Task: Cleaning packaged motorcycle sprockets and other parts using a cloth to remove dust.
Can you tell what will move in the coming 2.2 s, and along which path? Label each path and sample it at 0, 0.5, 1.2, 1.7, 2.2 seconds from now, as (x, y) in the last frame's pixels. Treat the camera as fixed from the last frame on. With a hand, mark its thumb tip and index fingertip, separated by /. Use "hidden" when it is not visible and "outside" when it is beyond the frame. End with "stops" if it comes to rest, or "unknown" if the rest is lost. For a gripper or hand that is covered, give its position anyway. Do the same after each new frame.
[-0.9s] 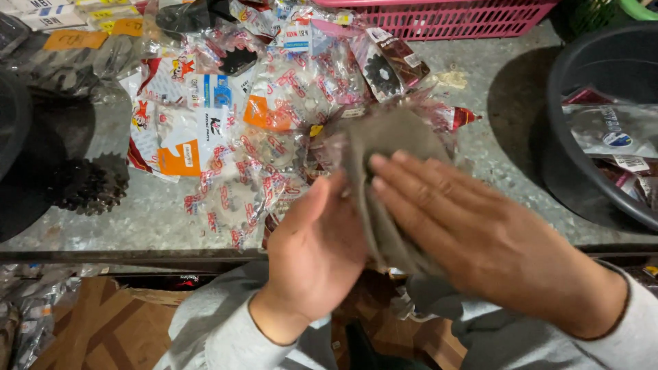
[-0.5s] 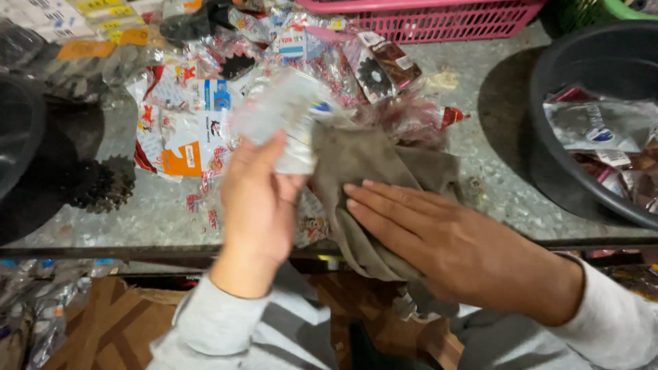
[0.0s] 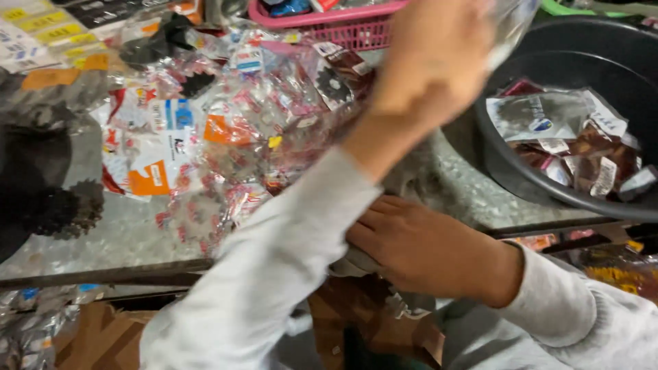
grey-brown cleaning cloth: (396, 195) (360, 204) (407, 152) (376, 122) (363, 144)
silver-white part packet with blue logo: (506, 29) (527, 116) stops
clear red-printed sprocket packet: (367, 123) (367, 123) (312, 84) (304, 163) (322, 203)
left hand: (446, 65)/(480, 24) (355, 113)/(356, 87) (295, 69)/(300, 77) (263, 178)/(284, 170) (320, 212)/(333, 186)
right hand: (371, 262)/(352, 238) (385, 259)/(327, 211) (430, 124)/(424, 137) (356, 115)/(330, 87) (354, 173)/(341, 131)

